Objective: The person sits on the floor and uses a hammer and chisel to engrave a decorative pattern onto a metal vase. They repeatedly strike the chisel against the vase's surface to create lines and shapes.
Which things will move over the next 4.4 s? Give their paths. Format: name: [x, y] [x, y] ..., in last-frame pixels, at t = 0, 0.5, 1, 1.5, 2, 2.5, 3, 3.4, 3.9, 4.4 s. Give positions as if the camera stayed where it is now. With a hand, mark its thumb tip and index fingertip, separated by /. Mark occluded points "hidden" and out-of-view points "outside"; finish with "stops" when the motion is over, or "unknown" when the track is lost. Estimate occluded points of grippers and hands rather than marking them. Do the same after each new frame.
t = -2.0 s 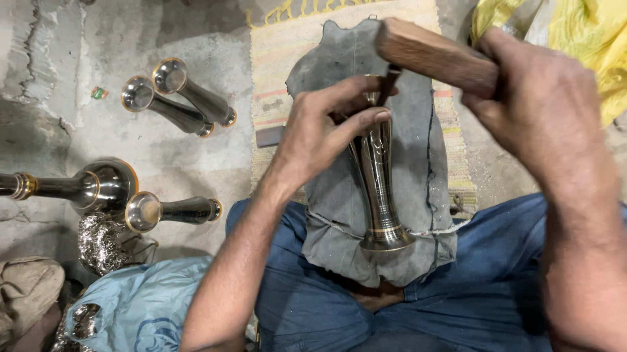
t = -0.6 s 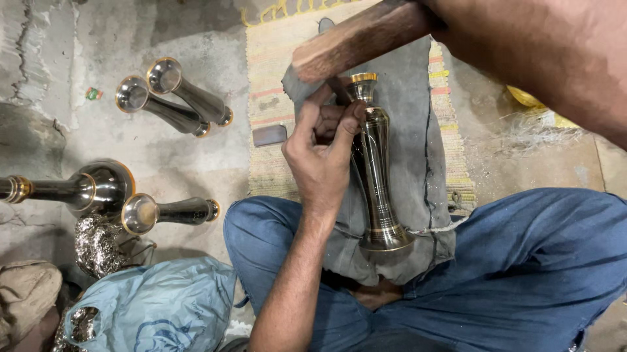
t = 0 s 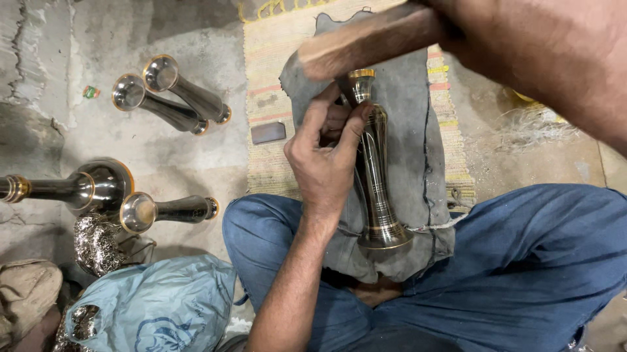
wooden block mallet: [411, 26] [422, 23] [381, 100] [390, 92] [395, 93] [401, 98] [452, 83] [420, 76] [390, 36] [486, 83]
small metal chisel: [353, 102] [361, 103] [293, 134] [313, 132] [317, 126] [342, 106] [361, 96] [333, 120] [342, 122] [385, 111]
left hand: [360, 112]/[340, 86] [368, 120]/[357, 94] [305, 135]/[288, 118] [325, 133]/[308, 113] [329, 130]/[314, 108] [354, 112]/[334, 83] [371, 102]/[353, 70] [348, 125]/[328, 112] [355, 125]/[334, 116] [390, 125]/[389, 84]
right hand: [429, 29]/[448, 13] [440, 37]/[448, 12] [356, 140]/[365, 60] [370, 131]/[375, 57] [371, 134]/[383, 66] [380, 128]/[380, 68] [424, 107]/[452, 77] [421, 96]/[422, 55] [406, 41]/[414, 19] [481, 101]/[508, 70]

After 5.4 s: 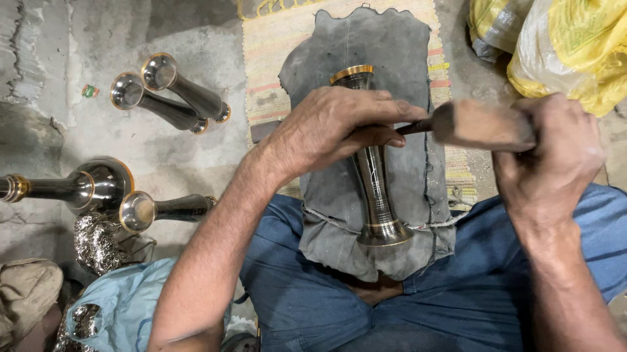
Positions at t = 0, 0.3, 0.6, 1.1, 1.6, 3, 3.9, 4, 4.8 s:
wooden block mallet: [505, 129] [516, 80] [429, 52] [371, 54] [379, 46] [494, 95] [514, 143] [502, 144] [513, 109]
small metal chisel: [402, 131] [389, 115] [350, 110] [335, 121] [338, 119] [405, 105] [411, 131] [409, 132] [396, 101]
left hand: [401, 145]/[425, 109] [389, 132]/[395, 95] [360, 126]/[342, 100] [349, 123]/[334, 124] [351, 117]/[332, 122] [407, 120]/[413, 86] [408, 144]/[428, 118] [405, 146]/[425, 120] [392, 123]/[410, 85]
right hand: [506, 135]/[523, 124] [495, 110]/[520, 95] [440, 46]/[442, 25] [405, 39]/[403, 22] [397, 41]/[407, 11] [481, 109]/[500, 90] [478, 139]/[498, 140] [477, 140]/[502, 139] [492, 115]/[517, 103]

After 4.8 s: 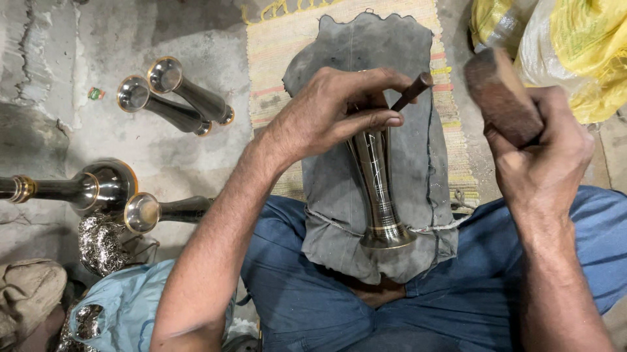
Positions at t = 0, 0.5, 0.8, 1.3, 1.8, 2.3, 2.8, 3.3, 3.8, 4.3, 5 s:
wooden block mallet: [514, 112] [500, 119] [474, 81] [416, 16] [414, 21] [412, 26] [426, 19] [470, 72] [519, 156] [526, 163] [567, 108]
small metal chisel: [400, 105] [404, 120] [375, 103] [341, 111] [344, 112] [351, 118] [351, 116] [384, 122] [406, 149] [402, 160] [388, 125]
left hand: [396, 127]/[413, 89] [398, 137]/[413, 103] [378, 121]/[374, 80] [353, 120]/[336, 95] [353, 121]/[334, 97] [361, 129]/[338, 103] [364, 128]/[344, 100] [388, 135]/[387, 102] [400, 162]/[423, 133] [382, 166]/[411, 145] [383, 144]/[397, 110]
right hand: [494, 118]/[518, 107] [496, 118]/[522, 119] [468, 91]/[495, 59] [430, 46]/[446, 25] unknown

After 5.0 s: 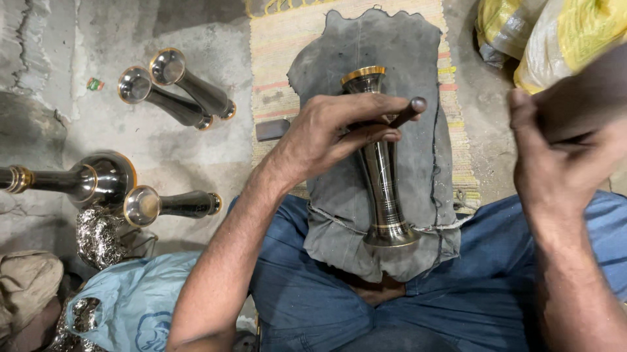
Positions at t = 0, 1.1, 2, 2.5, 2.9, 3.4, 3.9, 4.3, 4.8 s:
wooden block mallet: [578, 110] [514, 89] [369, 10] [364, 51] [401, 44] [443, 37] [517, 50] [562, 102] [501, 162]
small metal chisel: [397, 122] [387, 126] [339, 120] [336, 132] [353, 117] [368, 111] [394, 107] [413, 120] [418, 145]
left hand: [390, 141]/[406, 107] [381, 143]/[390, 110] [349, 128]/[340, 104] [343, 130]/[330, 128] [365, 124]/[345, 114] [375, 120]/[356, 100] [401, 122]/[391, 89] [412, 140]/[423, 105] [411, 159]/[435, 132]
right hand: [513, 106]/[547, 97] [509, 108]/[522, 90] [386, 32]/[398, 14] [373, 33]/[373, 14] unknown

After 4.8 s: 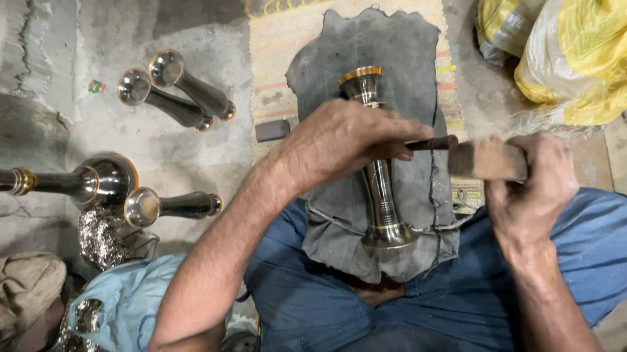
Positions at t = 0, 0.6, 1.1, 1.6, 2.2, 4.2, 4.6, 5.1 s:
wooden block mallet: [500, 161] [398, 93] [432, 95] [502, 132] [520, 172] [396, 80] [371, 98] [436, 114]
small metal chisel: [413, 146] [321, 95] [398, 93] [422, 111] [422, 139] [331, 145] [332, 154] [374, 166]
left hand: [407, 160]/[430, 132] [331, 108]/[320, 81] [404, 113]/[400, 78] [418, 131]/[431, 101] [411, 145]/[436, 126] [344, 144]/[326, 143] [347, 158]/[333, 152] [383, 169]/[365, 148]
right hand: [502, 153]/[516, 159] [368, 131]/[395, 51] [406, 103]/[414, 81] [493, 154]/[515, 121] [492, 158]/[510, 163] [390, 119]/[408, 57] [346, 136]/[373, 76] [430, 133]/[436, 85]

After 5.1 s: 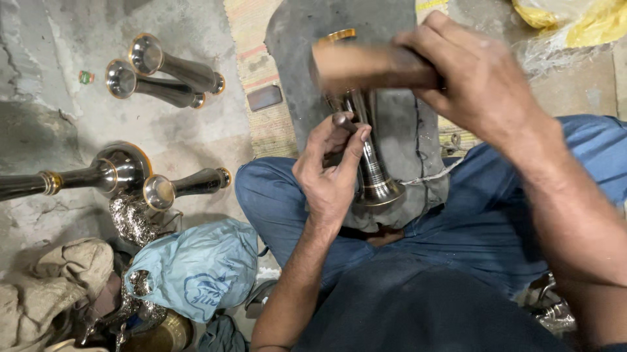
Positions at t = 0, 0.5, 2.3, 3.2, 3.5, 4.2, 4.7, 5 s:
wooden block mallet: [407, 68] [357, 57] hidden [512, 101] [506, 104] [521, 120] [479, 87] [484, 60]
small metal chisel: [353, 129] [345, 128] [372, 115] [411, 130] [403, 125] [408, 138] [379, 118] [370, 121]
left hand: [362, 131]/[342, 113] [357, 132]/[332, 111] [379, 125]/[366, 104] [409, 144]/[422, 112] [403, 138]/[413, 104] [401, 151]/[423, 127] [384, 136]/[379, 100] [371, 136]/[360, 102]
right hand: [404, 88]/[402, 40] [335, 104]/[344, 26] [475, 118]/[482, 99] [474, 119]/[485, 117] [473, 108]/[491, 99] [487, 104]/[500, 111] [478, 103]/[496, 91] [477, 90]/[483, 68]

